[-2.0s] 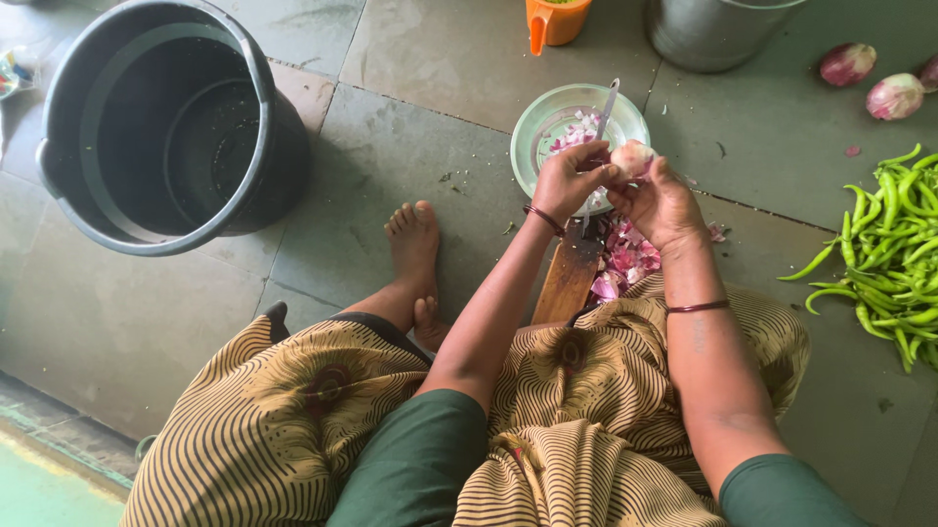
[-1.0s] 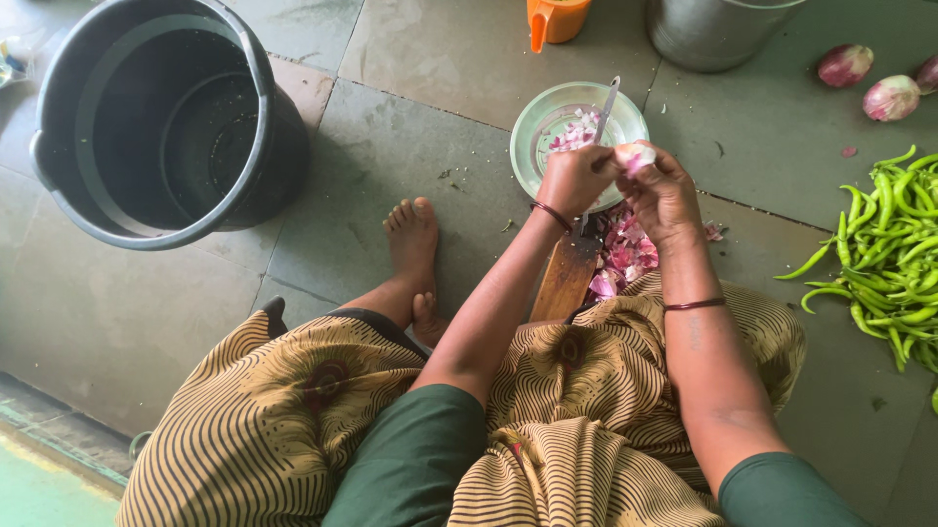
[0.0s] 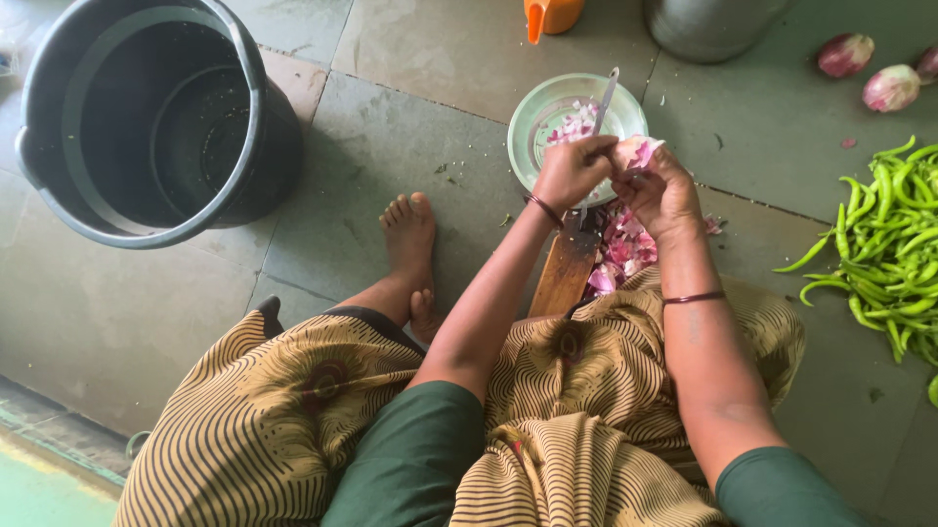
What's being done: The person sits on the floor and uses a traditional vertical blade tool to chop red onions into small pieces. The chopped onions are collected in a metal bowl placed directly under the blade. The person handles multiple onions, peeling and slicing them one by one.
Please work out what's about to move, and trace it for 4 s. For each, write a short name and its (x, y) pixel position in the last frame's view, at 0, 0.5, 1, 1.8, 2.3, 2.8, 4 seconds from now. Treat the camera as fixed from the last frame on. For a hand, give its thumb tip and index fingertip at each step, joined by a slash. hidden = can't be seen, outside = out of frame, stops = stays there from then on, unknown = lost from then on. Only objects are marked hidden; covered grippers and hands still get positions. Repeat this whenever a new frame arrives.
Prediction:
red onion: (633, 154) (632, 154) (628, 157) (677, 138) (654, 148) (649, 149) (666, 162)
left hand: (606, 162)/(612, 138) (603, 156)/(606, 149) (589, 147)/(587, 150) (624, 182)/(624, 180) (628, 163)/(623, 145) (628, 165)/(618, 149) (657, 196)/(660, 150)
right hand: (655, 151)/(637, 145) (645, 154)/(642, 146) (646, 163)/(644, 141) (710, 131)/(676, 126) (685, 139)/(656, 137) (676, 143)/(656, 139) (702, 136)/(679, 142)

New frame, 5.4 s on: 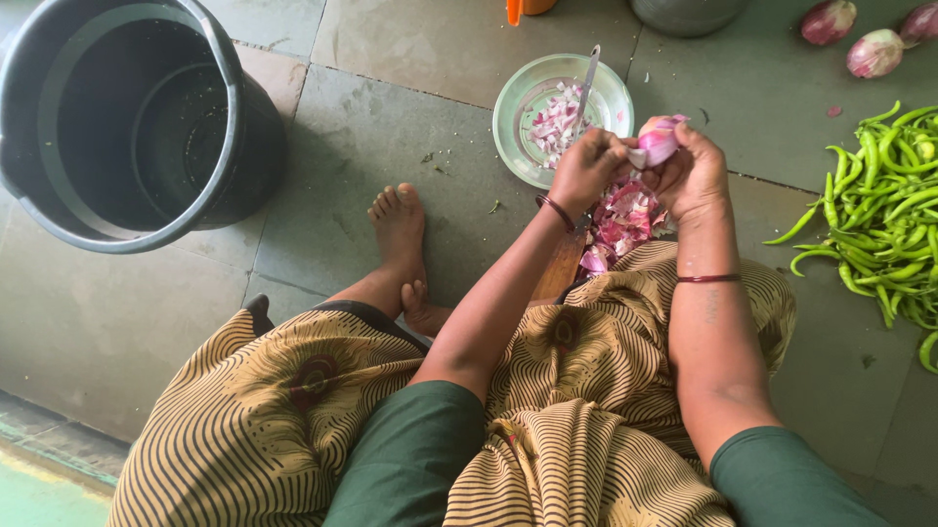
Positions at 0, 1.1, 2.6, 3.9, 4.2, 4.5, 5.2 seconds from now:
red onion: (660, 139) (649, 143) (649, 142) (586, 168) (577, 170) (595, 168) (588, 150)
left hand: (624, 149)/(621, 152) (626, 158)/(624, 146) (635, 161)/(625, 127) (595, 136)/(593, 147) (596, 146)/(594, 151) (590, 166)/(586, 169) (578, 151)/(569, 135)
right hand: (681, 121)/(661, 121) (662, 136)/(659, 118) (661, 160)/(655, 127) (640, 224)/(646, 209) (639, 180)/(642, 168) (611, 164)/(611, 150) (605, 148)/(607, 138)

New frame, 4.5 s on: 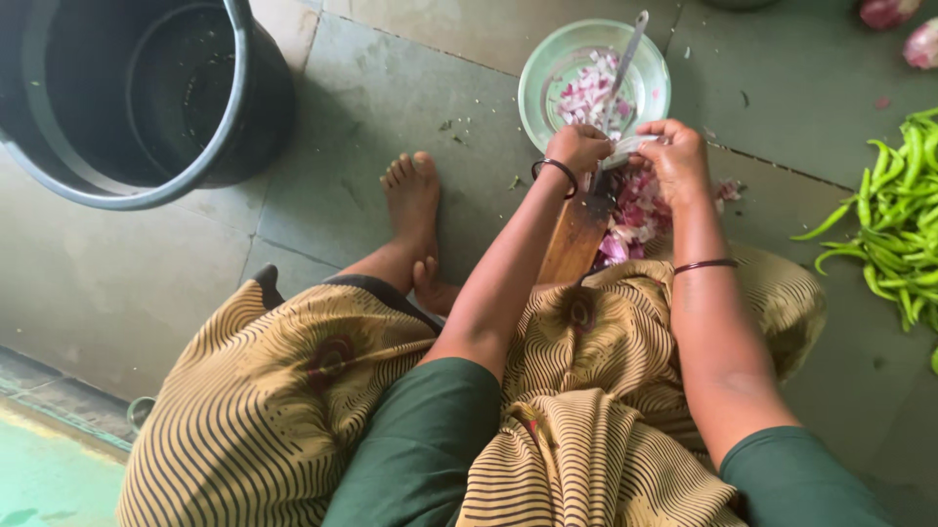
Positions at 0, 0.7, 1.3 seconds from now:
red onion: (619, 148) (614, 128) (607, 105)
left hand: (614, 145)/(608, 148) (602, 129)/(593, 110) (600, 105)/(600, 102)
right hand: (637, 145)/(639, 129) (633, 127)/(636, 116) (664, 123)/(659, 117)

